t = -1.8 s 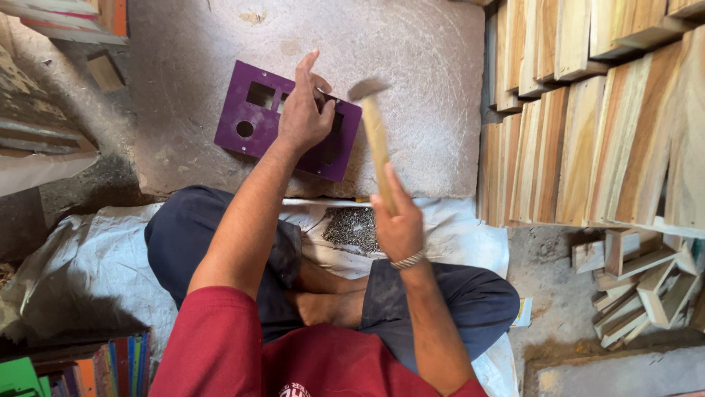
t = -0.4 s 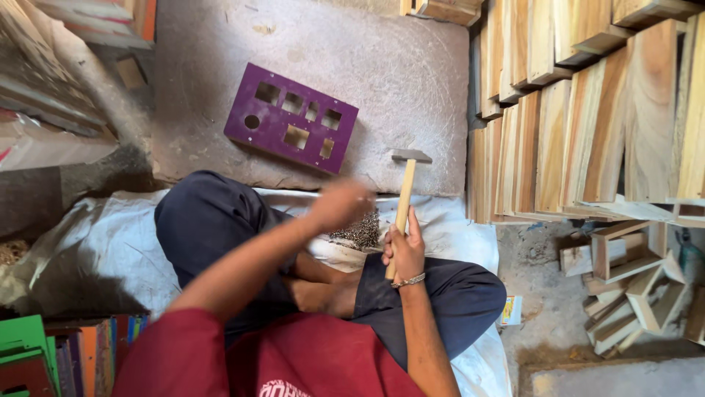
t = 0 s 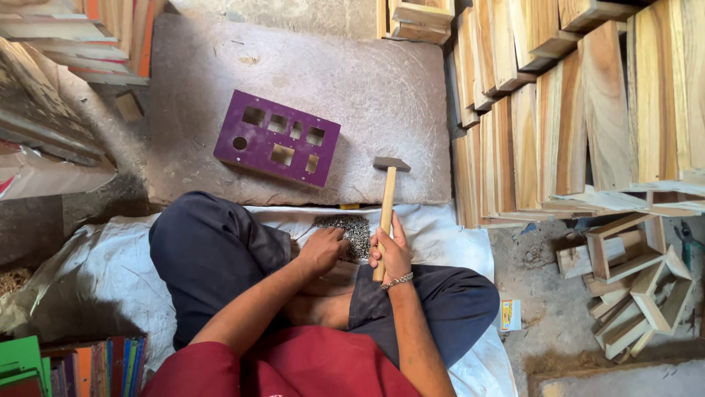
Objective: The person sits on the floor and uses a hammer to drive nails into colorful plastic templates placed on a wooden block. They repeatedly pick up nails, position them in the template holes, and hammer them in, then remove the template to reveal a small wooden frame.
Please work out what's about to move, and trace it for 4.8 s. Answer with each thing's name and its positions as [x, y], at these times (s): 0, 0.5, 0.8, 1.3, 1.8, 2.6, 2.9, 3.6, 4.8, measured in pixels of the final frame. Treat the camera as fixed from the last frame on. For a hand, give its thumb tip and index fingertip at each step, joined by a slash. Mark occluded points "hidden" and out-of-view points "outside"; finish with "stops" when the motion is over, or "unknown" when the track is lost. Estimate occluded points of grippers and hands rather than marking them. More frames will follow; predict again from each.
hammer with wooden handle: [388, 205] [383, 200] [383, 203] [383, 204] [385, 209] [386, 203] [387, 200] [338, 168] [292, 111]
left hand: [340, 250]/[341, 248] [345, 250]/[346, 246] [340, 250]/[347, 246] [279, 252]/[278, 251] [272, 239]/[267, 240] [258, 129]/[259, 124] [259, 92]/[260, 91] [264, 95]/[264, 94] [261, 98]/[237, 66]
right hand: [379, 229]/[391, 209] [378, 229]/[388, 208] [376, 228]/[385, 206] [376, 228]/[385, 207] [378, 232]/[386, 211] [379, 227]/[389, 206] [380, 225]/[389, 205] [339, 212]/[353, 182] [300, 155]/[303, 122]

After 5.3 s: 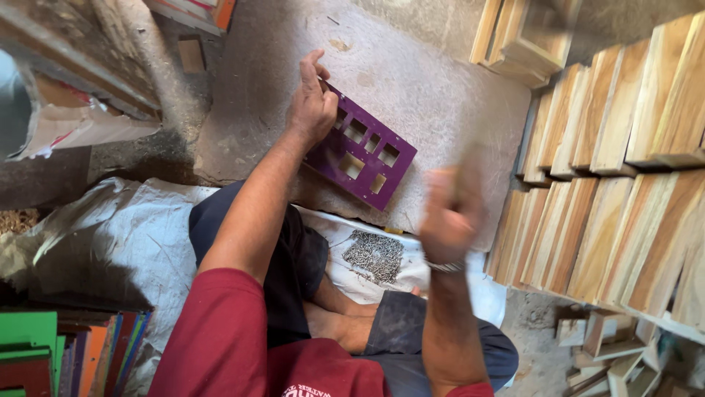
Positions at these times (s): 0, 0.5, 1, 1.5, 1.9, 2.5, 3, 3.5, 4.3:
hammer with wooden handle: [467, 176] [379, 134] [411, 244] [401, 252] [479, 251] [446, 241] [408, 251] [430, 207] [440, 194]
wooden box with purple cutout panel: [355, 146] [350, 142] [357, 149] [423, 213] [410, 190] [384, 179] outside hidden hidden
open wooden box: [540, 31] [540, 31] [540, 31] [540, 31] [540, 31] [540, 31] [540, 31] [540, 31] [558, 50]
left hand: [327, 96]/[320, 51] [320, 92]/[315, 58] [321, 112]/[309, 93] [394, 198]/[400, 131] [395, 181]/[401, 135] [385, 157]/[371, 119] outside [381, 104]/[372, 105] [504, 74]/[496, 55]
right hand: [419, 185]/[446, 155] [369, 189]/[387, 159] [391, 272]/[418, 247] [386, 278]/[407, 253] [449, 307]/[486, 282] [422, 290]/[452, 259] [399, 272]/[412, 248] [415, 235]/[437, 214] [423, 222]/[454, 203]

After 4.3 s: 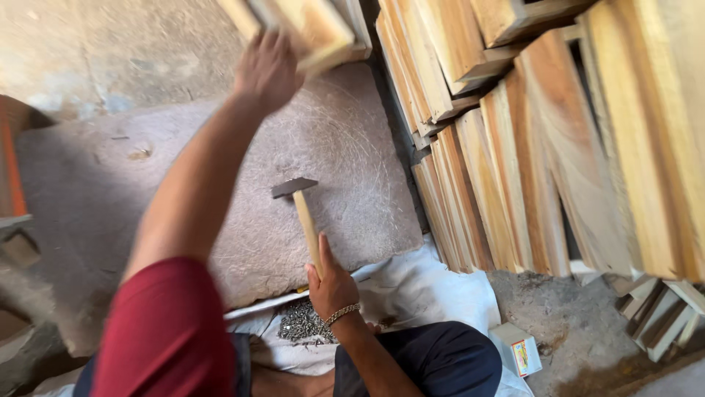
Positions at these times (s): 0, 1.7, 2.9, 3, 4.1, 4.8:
hammer with wooden handle: [307, 229] [328, 343] [300, 326] [312, 359] [277, 356] [228, 394]
open wooden box: [308, 28] [193, 277] [170, 291] [144, 312] [224, 236] [165, 317]
left hand: [296, 74]/[278, 61] [210, 264]/[201, 255] [172, 312]/[94, 282] [136, 337]/outside [181, 270]/[150, 261] [159, 305]/[150, 292]
right hand: [307, 266]/[327, 229] [308, 370]/[331, 322] [306, 371]/[313, 329] outside/[320, 351] outside/[291, 356] outside

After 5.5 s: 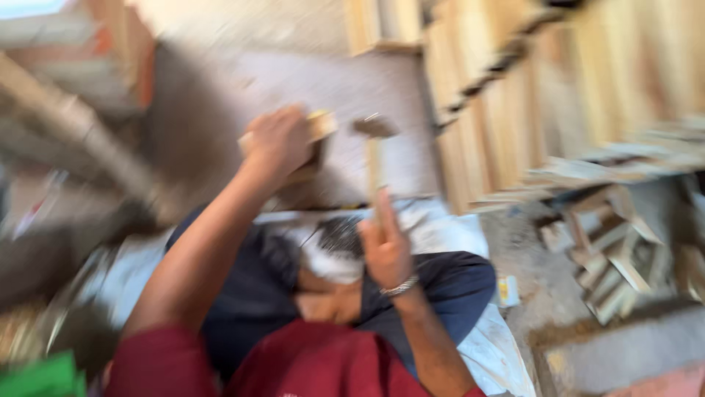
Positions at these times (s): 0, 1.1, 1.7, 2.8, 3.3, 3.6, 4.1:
hammer with wooden handle: [374, 174] [395, 190] [380, 180] [374, 175] [375, 160] [369, 163] [369, 163]
open wooden box: [295, 143] [279, 137] [279, 137] [279, 137] [279, 137] [276, 129] [282, 138]
red cutout panel: hidden hidden outside [241, 139] [282, 130] stops
left hand: [297, 134]/[296, 127] [240, 190]/[237, 187] [62, 390]/outside [272, 175]/[265, 172] [293, 148]/[285, 136] [245, 138]/[226, 130] [234, 137]/[229, 134]
right hand: [362, 226]/[386, 193] [384, 213]/[400, 198] [372, 196]/[399, 176] [365, 198]/[394, 176] [355, 189]/[373, 165] [319, 167]/[322, 140] [316, 162]/[316, 141]

